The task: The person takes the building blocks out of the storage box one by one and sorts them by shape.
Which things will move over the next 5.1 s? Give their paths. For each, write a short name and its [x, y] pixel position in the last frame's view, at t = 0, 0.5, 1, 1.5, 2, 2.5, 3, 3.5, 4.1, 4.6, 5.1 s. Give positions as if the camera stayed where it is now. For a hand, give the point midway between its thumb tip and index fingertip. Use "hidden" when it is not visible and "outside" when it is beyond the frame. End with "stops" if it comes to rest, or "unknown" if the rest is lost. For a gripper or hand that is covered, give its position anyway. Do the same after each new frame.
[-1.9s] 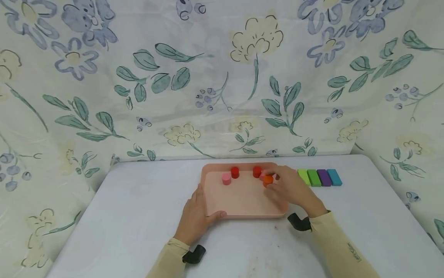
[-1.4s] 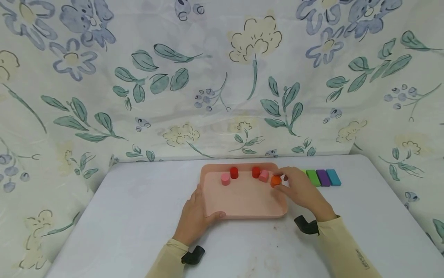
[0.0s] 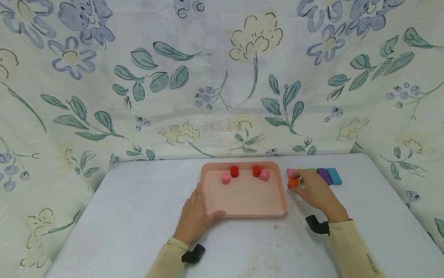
right hand: [279, 183] [280, 185] [280, 188] [280, 189] [279, 186] [274, 180] [267, 176] [259, 166] [253, 165] [251, 172] [248, 177]

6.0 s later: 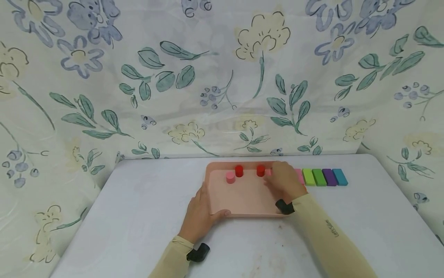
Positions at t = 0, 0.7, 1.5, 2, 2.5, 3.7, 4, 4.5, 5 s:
pink cylinder block: [268, 173] [274, 172] [284, 175] [293, 177] [305, 177] [313, 183] [314, 185] [313, 187] [313, 189]
right hand: [255, 175] [260, 173] [269, 174] [277, 176] [289, 177] [298, 184] [298, 186] [298, 189] [297, 190]

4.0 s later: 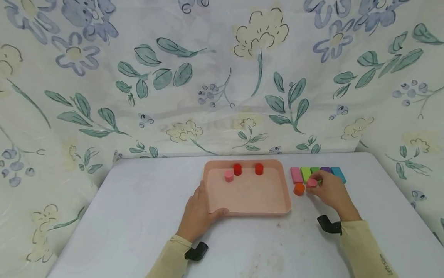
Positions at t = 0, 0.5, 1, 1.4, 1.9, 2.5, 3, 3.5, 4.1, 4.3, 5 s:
right hand: [296, 184] [296, 187] [296, 188] [296, 185] [292, 181] [282, 177] [270, 169] [260, 162] [250, 160] [249, 162] [247, 169]

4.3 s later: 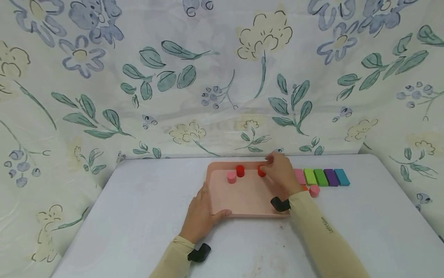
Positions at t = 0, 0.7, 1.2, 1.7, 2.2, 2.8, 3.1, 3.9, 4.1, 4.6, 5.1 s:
red cylinder block: [262, 171] [262, 169] [262, 169] [262, 170] [264, 168] [268, 170] [271, 173] [284, 177] [289, 177] [298, 182] [310, 183]
right hand: [252, 163] [250, 170] [250, 171] [250, 171] [252, 171] [255, 172] [258, 173] [271, 178] [275, 178] [284, 180] [295, 184]

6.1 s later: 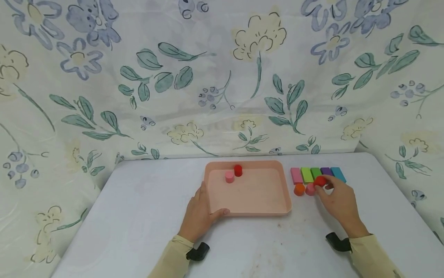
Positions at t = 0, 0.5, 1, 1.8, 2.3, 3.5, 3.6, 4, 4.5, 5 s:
right hand: [307, 181] [310, 182] [310, 186] [310, 189] [310, 187] [289, 176] [287, 174] [276, 168] [264, 162] [252, 158]

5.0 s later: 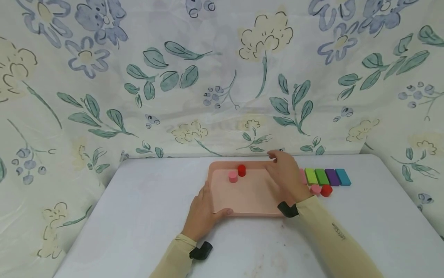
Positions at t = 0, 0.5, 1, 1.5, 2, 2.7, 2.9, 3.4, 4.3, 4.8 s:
red cylinder block: [241, 170] [241, 170] [241, 170] [241, 169] [242, 169] [242, 169] [242, 170] [243, 169] [254, 170] [261, 172]
right hand: [256, 158] [243, 159] [235, 163] [231, 169] [231, 170] [230, 172] [231, 172] [232, 171] [241, 172] [246, 174]

